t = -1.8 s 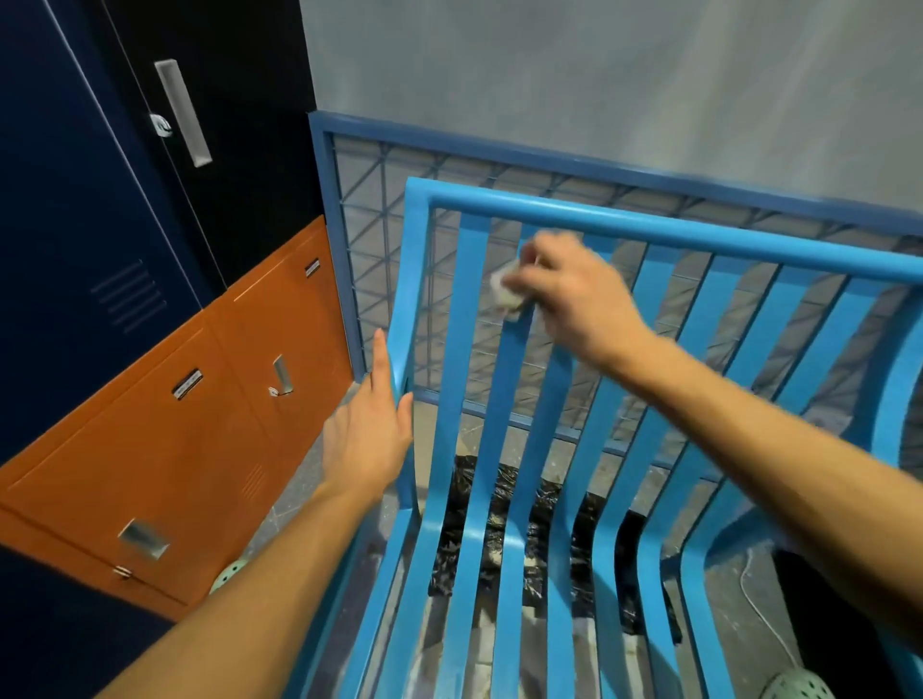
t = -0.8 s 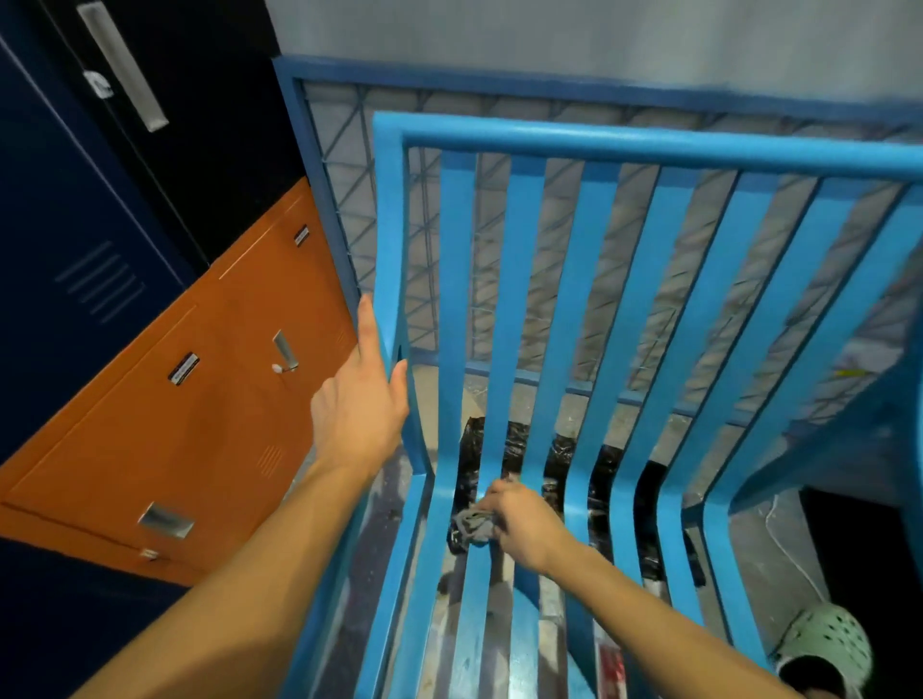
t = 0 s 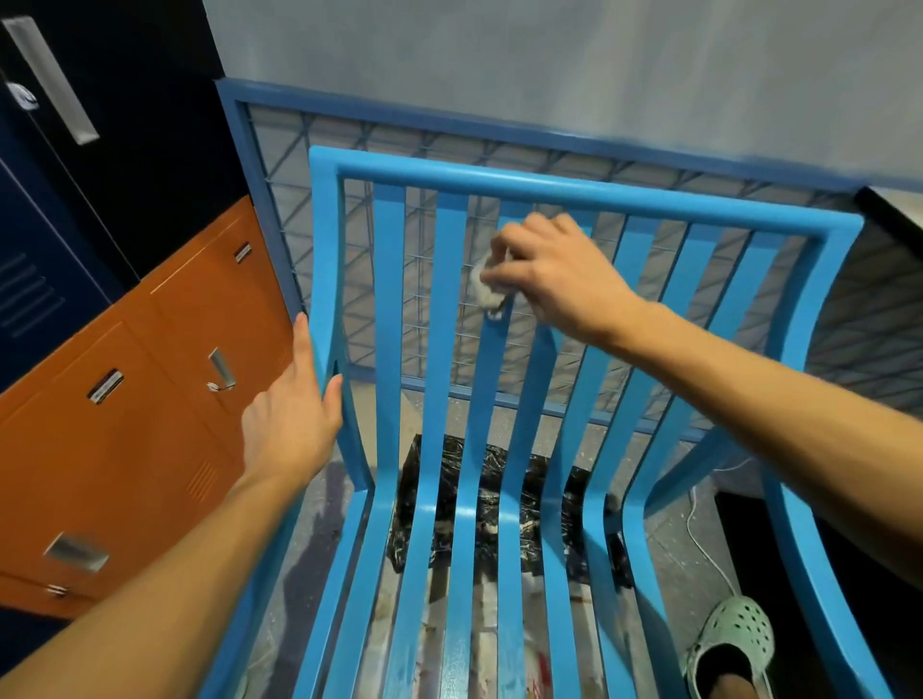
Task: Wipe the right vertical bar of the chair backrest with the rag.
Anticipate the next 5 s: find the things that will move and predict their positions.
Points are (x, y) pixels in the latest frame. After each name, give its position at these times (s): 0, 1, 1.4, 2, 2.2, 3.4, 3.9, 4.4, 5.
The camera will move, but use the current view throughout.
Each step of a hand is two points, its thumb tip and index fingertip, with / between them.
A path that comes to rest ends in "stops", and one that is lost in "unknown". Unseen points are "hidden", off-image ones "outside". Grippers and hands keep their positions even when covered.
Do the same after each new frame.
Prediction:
grey rag: (489, 285) (449, 511) (526, 376) (562, 275) (561, 261) (610, 287) (624, 261) (584, 389) (566, 464)
right hand: (511, 278)/(493, 276) (478, 532)/(451, 506) (551, 390)/(521, 365) (579, 267)/(561, 262) (580, 254)/(559, 248) (640, 304)/(616, 275) (649, 272)/(625, 251) (606, 406)/(584, 380) (580, 473)/(563, 459)

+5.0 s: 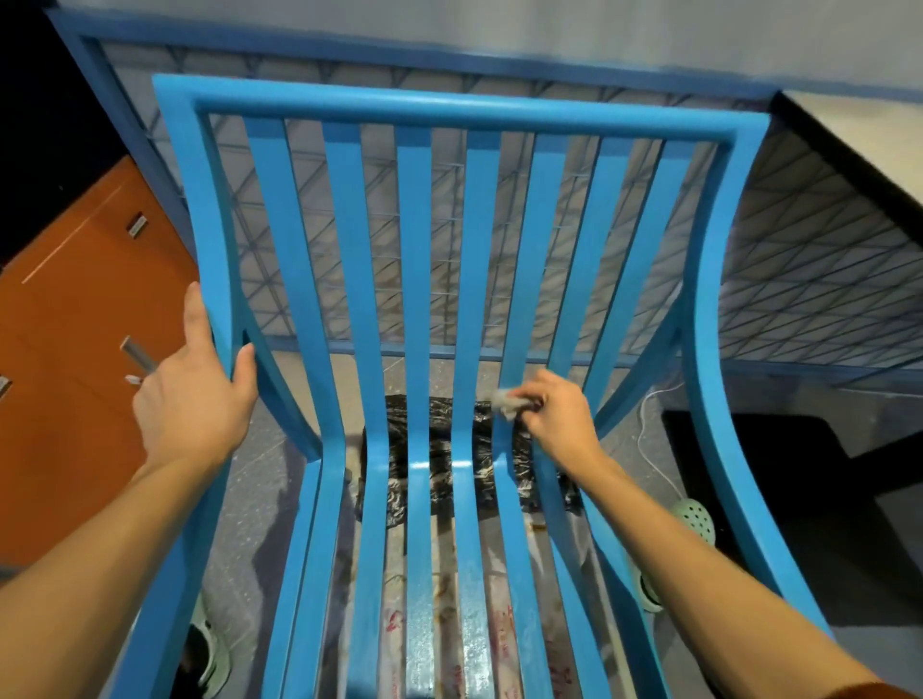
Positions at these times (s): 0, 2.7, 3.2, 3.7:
grey rag: (511, 404) (670, 159) (596, 365) (576, 453)
right hand: (525, 411)/(507, 400) (678, 178)/(680, 157) (612, 379)/(606, 370) (594, 466)/(581, 458)

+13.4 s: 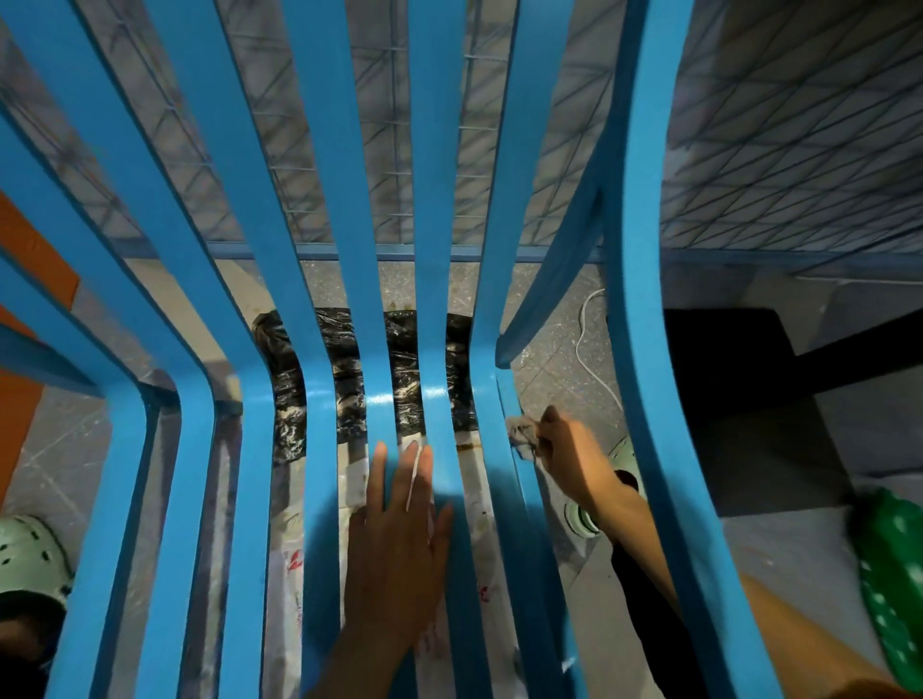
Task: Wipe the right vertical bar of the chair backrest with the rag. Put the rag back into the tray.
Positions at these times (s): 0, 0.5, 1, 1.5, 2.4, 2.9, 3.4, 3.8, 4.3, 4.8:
grey rag: hidden hidden (624, 622) outside outside hidden hidden outside hidden hidden
left hand: (442, 501)/(424, 449) (447, 544)/(427, 481) outside/(412, 666) outside outside unknown

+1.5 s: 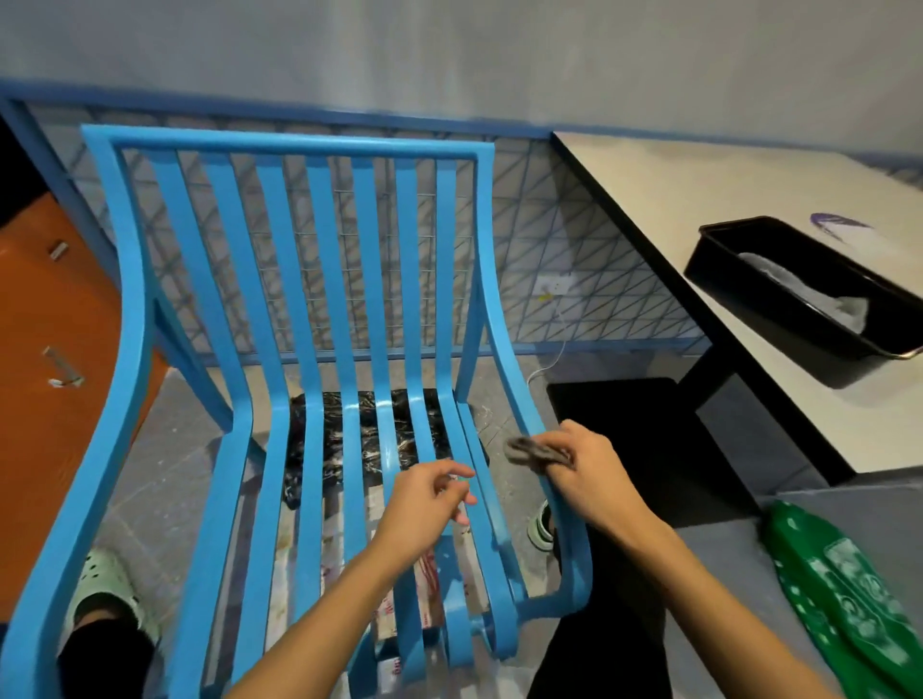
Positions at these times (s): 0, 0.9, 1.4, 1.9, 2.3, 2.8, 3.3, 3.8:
grey rag: (535, 454) (403, 504) (376, 524) (378, 570) (344, 419) (508, 187) (796, 181) (853, 245)
left hand: (461, 481)/(473, 476) (391, 498)/(392, 477) (337, 486)/(347, 459) (335, 551)/(351, 521) (317, 405)/(307, 390) (452, 158)/(432, 124) (762, 181)/(719, 167) (809, 217)/(787, 224)
right hand: (546, 462)/(527, 455) (385, 455)/(414, 482) (385, 493)/(370, 479) (361, 500)/(355, 505) (368, 404)/(365, 391) (544, 173)/(518, 197) (830, 169)/(805, 159) (875, 235)/(855, 231)

